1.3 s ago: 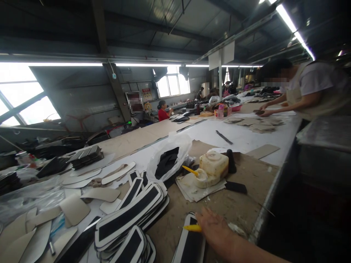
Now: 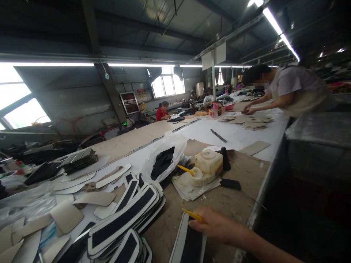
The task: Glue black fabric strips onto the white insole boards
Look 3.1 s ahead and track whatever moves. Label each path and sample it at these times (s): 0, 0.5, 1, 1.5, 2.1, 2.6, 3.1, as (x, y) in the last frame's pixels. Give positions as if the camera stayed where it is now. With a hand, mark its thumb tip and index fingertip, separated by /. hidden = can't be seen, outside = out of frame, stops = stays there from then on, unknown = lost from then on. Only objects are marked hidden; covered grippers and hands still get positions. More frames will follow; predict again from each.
yellow-handled glue brush: (194, 216) (201, 208) (206, 204) (210, 217) (219, 238) (225, 241) (222, 247)
white insole board with black strip: (189, 243) (189, 256) outside outside outside outside outside
right hand: (193, 224)/(200, 231) (196, 223)/(203, 230) (195, 220)/(210, 226) (200, 238)/(219, 240) (208, 257)/outside (210, 258)/outside (208, 262)/outside

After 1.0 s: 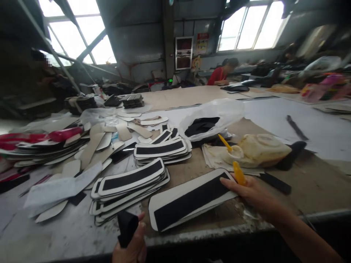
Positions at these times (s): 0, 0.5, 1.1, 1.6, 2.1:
yellow-handled glue brush: (239, 175) (238, 187) (237, 204) (241, 209) (235, 210)
bunch of black fabric strips: (127, 226) (131, 228) (131, 232) (127, 234) (127, 235)
white insole board with black strip: (192, 200) (189, 207) (188, 215) (188, 219) (184, 223)
left hand: (143, 220)/(142, 215) (149, 221)/(143, 249) (147, 224)/(139, 249) (147, 225)/(138, 244) (145, 227)/(142, 224)
right hand: (220, 179)/(232, 192) (217, 192)/(235, 205) (217, 206)/(236, 223) (218, 208)/(233, 225) (215, 208)/(226, 224)

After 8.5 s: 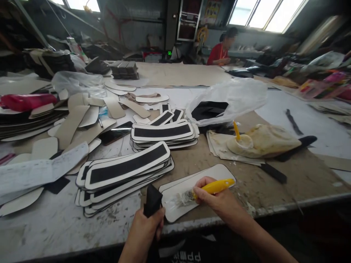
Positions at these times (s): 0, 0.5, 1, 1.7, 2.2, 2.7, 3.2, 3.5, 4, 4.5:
yellow-handled glue brush: (208, 189) (245, 174) (263, 175) (189, 223) (210, 217) (225, 247) outside outside (182, 194) (175, 190)
bunch of black fabric strips: (152, 201) (152, 202) (153, 202) (164, 235) (182, 242) (158, 255) (131, 258) (158, 252) (140, 211) (148, 202)
black fabric strip: hidden hidden hidden hidden (190, 228) (189, 226) outside outside (188, 207) (193, 201)
left hand: (166, 206)/(161, 225) (166, 205)/(160, 226) (165, 205)/(159, 224) (181, 242)/outside (196, 255)/(198, 262) outside/(175, 240) (160, 250)/outside (186, 258)/outside (155, 207)/(152, 218) (164, 203)/(161, 212)
right hand: (194, 188)/(197, 193) (230, 172)/(232, 176) (247, 170)/(249, 174) (180, 227)/(178, 236) (204, 221)/(212, 231) (226, 236)/(225, 245) outside outside (183, 197)/(187, 203) (179, 193)/(179, 195)

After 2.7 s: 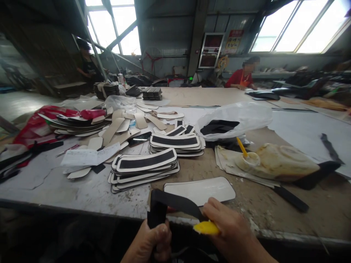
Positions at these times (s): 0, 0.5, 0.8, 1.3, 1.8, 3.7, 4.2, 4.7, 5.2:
yellow-handled glue brush: (207, 228) (212, 255) (195, 238) (182, 187) (177, 186) (216, 179) (238, 181) (236, 182) (253, 180)
bunch of black fabric strips: (157, 211) (140, 211) (157, 217) (149, 192) (155, 188) hidden hidden (157, 191) (148, 193)
white insole board: (200, 191) (200, 191) (200, 191) (200, 191) (200, 191) (192, 195) (195, 194) (199, 197) (205, 193)
black fabric strip: (181, 204) (179, 232) (177, 234) (185, 197) (191, 197) (192, 196) (195, 194) (199, 197) (205, 193)
left hand: (165, 224)/(170, 212) (159, 211)/(150, 225) (175, 223)/(170, 242) (160, 191)/(156, 200) (167, 191)/(164, 199) unknown
right hand: (210, 221)/(208, 226) (204, 247)/(212, 251) (185, 238)/(181, 240) (182, 189)/(184, 195) (180, 188)/(181, 191) (217, 184)/(222, 183) (234, 178)/(234, 186) (226, 183)/(231, 185) (237, 180)/(243, 184)

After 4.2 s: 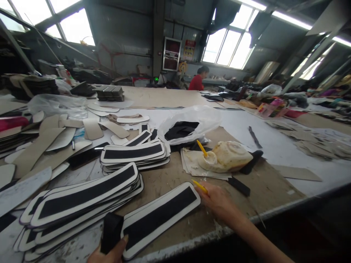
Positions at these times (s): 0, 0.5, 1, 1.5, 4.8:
yellow-handled glue brush: (201, 188) (199, 190) (213, 188) (222, 186) (215, 201)
bunch of black fabric strips: hidden (107, 237) (90, 250) (94, 253) (78, 255)
white insole board: (161, 218) (165, 221) (173, 213) (180, 203) (161, 238)
black fabric strip: (161, 218) (165, 223) (172, 214) (179, 203) (161, 239)
right hand: (197, 186)/(198, 194) (191, 193)/(196, 192) (200, 191)/(205, 193) (206, 190)/(211, 190) (195, 211)/(195, 213)

